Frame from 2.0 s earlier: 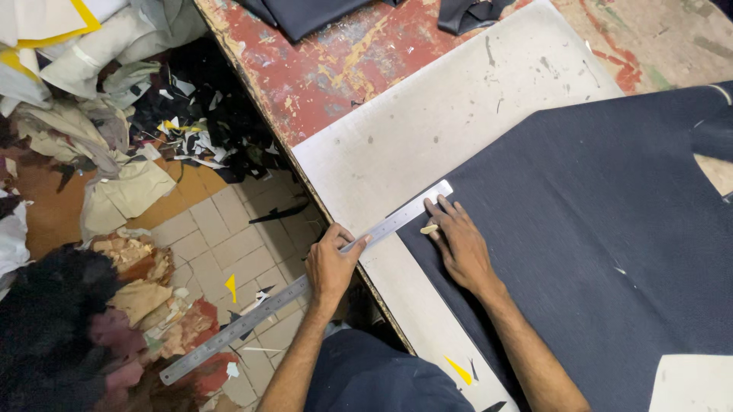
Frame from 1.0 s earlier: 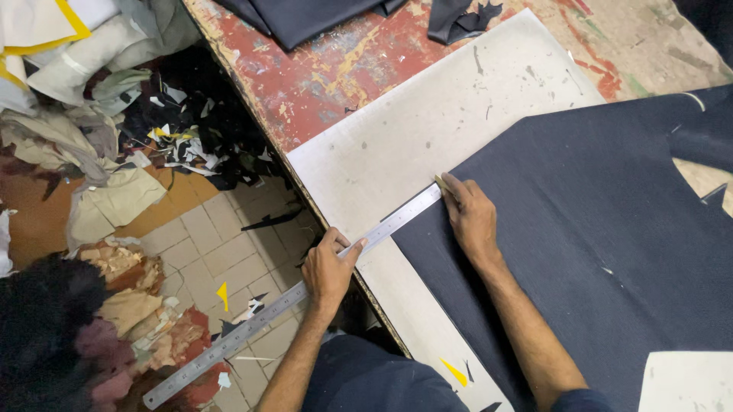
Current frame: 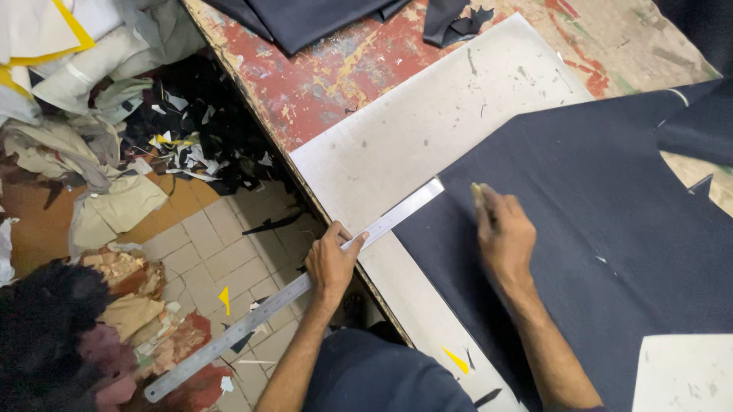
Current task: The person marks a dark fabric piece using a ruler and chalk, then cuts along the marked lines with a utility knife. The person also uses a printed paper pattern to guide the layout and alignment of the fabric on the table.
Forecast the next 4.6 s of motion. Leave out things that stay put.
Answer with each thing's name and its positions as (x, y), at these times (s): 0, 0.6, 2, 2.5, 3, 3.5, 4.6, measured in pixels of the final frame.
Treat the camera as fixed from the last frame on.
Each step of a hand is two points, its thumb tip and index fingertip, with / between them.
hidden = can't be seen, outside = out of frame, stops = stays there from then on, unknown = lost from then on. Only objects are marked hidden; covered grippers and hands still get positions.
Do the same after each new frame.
long steel ruler: (294, 288) (330, 324) outside outside outside outside outside
pale yellow tailor's chalk: (478, 192) (583, 372) outside (599, 371) (558, 314) (557, 312) outside
left hand: (366, 234)/(346, 243) (390, 266)/(368, 274) (478, 369)/(458, 377) (475, 368)/(455, 374) (471, 365)/(454, 372) (473, 368)/(454, 374) outside
right hand: (478, 201)/(484, 187) (589, 385)/(587, 376) outside (610, 392)/(612, 377) (564, 331)/(562, 313) (567, 330)/(561, 313) outside

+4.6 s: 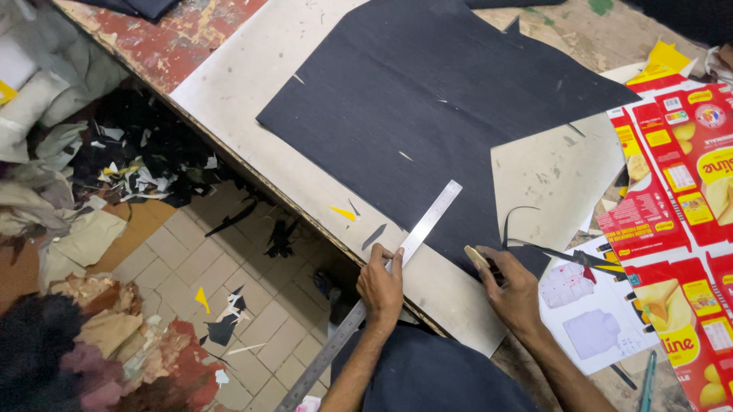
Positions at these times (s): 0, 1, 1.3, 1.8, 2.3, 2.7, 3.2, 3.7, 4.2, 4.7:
long steel ruler: (369, 302) (362, 312) (359, 311) (362, 311) (361, 311) (363, 311) (300, 291) (383, 145) stops
pale yellow tailor's chalk: (475, 256) (480, 198) (482, 193) (481, 188) (456, 182) (483, 178) (570, 212) stops
left hand: (399, 251)/(389, 260) (399, 254)/(385, 266) (397, 255)/(385, 266) (398, 256)/(385, 266) (397, 256)/(386, 266) (395, 255)/(383, 265) (416, 289)/(398, 282) (419, 171)/(420, 150) (316, 123)/(294, 90) (317, 127)/(300, 100)
right hand: (477, 264)/(481, 247) (484, 205)/(484, 190) (485, 200)/(486, 186) (486, 196)/(484, 182) (460, 192)/(456, 179) (488, 189)/(485, 179) (478, 292)/(470, 260) (474, 205)/(469, 196) (476, 209)/(473, 201) (480, 206)/(477, 199)

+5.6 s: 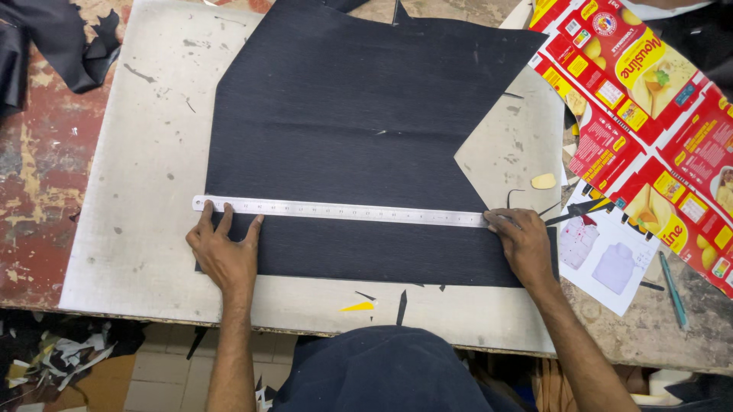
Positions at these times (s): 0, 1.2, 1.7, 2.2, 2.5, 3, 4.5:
long steel ruler: (341, 212) (341, 206) (340, 199) (333, 198) (336, 199) (331, 200) (326, 199)
teal utility knife: (673, 291) (673, 291) (673, 291) (673, 291) (673, 291) (673, 291) (455, 226)
left hand: (263, 225)/(227, 215) (264, 211)/(212, 210) (261, 205)/(213, 202) (255, 206)/(215, 186) (255, 206)/(224, 188) (254, 207)/(225, 189) (281, 217)/(205, 206)
right hand: (492, 228)/(487, 216) (480, 231)/(477, 219) (484, 232)/(480, 221) (482, 234)/(478, 224) (488, 234)/(480, 225) (489, 235)/(480, 227) (450, 230)/(438, 208)

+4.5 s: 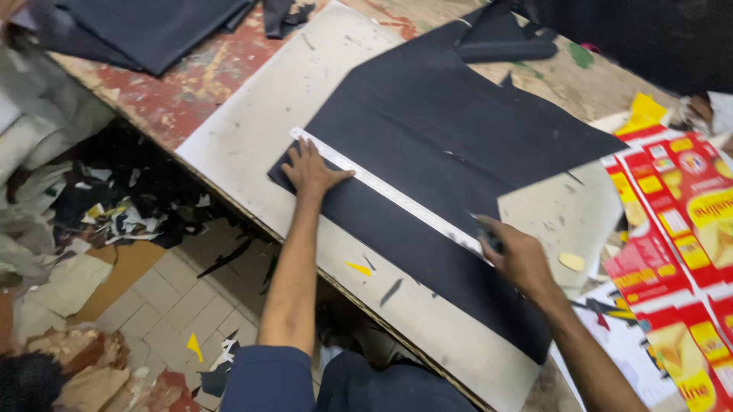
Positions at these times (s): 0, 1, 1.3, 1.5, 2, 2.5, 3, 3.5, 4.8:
long steel ruler: (389, 192) (402, 198) (411, 211) (404, 210) (408, 206) (399, 209) (394, 186) stops
teal utility knife: (489, 235) (309, 125) (409, 196) (507, 263) (557, 297) (531, 291) (524, 283) (520, 274) (554, 323)
long rectangular dark fabric strip: hidden hidden hidden hidden hidden (400, 236) (400, 236) (400, 236) (419, 257)
small dark fabric offcut: hidden hidden hidden hidden hidden hidden (546, 334) (546, 334) (565, 313)
left hand: (352, 177)/(306, 141) (359, 179)/(303, 137) (361, 181)/(303, 142) (361, 182)/(306, 142) (405, 198)/(416, 179) (486, 255)/(494, 250) (502, 264)/(533, 276) (495, 266)/(526, 291) (511, 268)/(520, 279)
right hand: (483, 240)/(481, 218) (314, 136)/(306, 127) (417, 198)/(415, 201) (525, 273)/(500, 250) (560, 317)/(564, 300) (519, 296)/(523, 298) (509, 281)/(514, 289) (510, 290)/(515, 290) (544, 329)/(570, 330)

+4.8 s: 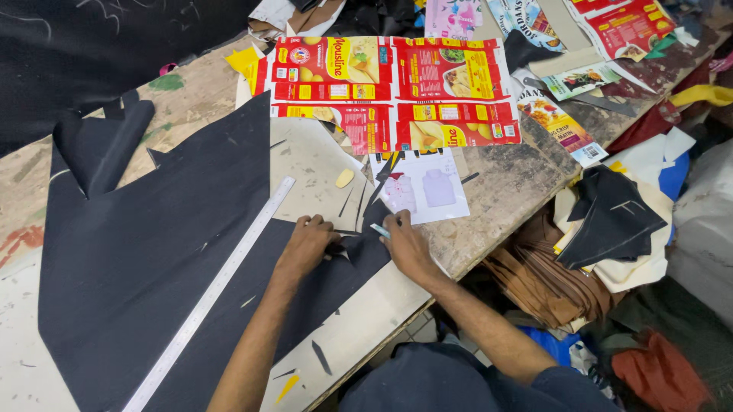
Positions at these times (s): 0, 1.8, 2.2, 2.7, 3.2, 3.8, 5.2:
long steel ruler: (206, 302) (206, 302) (206, 302) (206, 302) (208, 287) (196, 303) (195, 278)
teal utility knife: (380, 230) (608, 252) (436, 236) (434, 224) stops
long rectangular dark fabric strip: (275, 332) (256, 299) (226, 359) (188, 392) (175, 388) (360, 306) (358, 323)
small dark fabric offcut: (376, 217) (590, 265) hidden hidden hidden hidden hidden
left hand: (325, 243)/(337, 241) (257, 296)/(242, 288) (281, 290)/(275, 281) (259, 341)/(263, 330) (127, 383)/(111, 357) (104, 389)/(104, 364) (291, 340)/(285, 329)
right hand: (382, 240)/(388, 221) (592, 253)/(604, 245) (448, 246)/(437, 226) (310, 343)/(278, 313) (305, 322)/(253, 310) (422, 245)/(432, 240) (414, 310)/(412, 296)

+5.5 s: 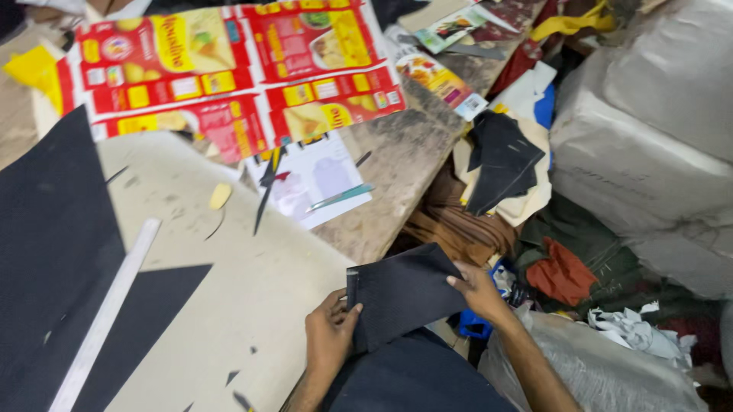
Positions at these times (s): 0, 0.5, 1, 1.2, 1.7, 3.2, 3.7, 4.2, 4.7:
long steel ruler: (103, 323) (103, 323) (103, 323) (103, 323) (103, 323) (98, 390) outside stops
long rectangular dark fabric strip: (405, 295) (465, 220) (329, 357) (236, 363) (269, 322) (245, 344) (245, 344) (237, 340) (244, 337)
left hand: (358, 306)/(350, 290) (465, 221)/(462, 205) outside outside outside outside outside outside outside
right hand: (450, 279)/(444, 266) (520, 220)/(508, 169) (381, 314)/(375, 309) (338, 274)/(329, 268) (295, 256)/(288, 236) (184, 239)/(179, 238) (186, 195)/(163, 182) (334, 226)/(340, 201) (335, 218)/(343, 199)

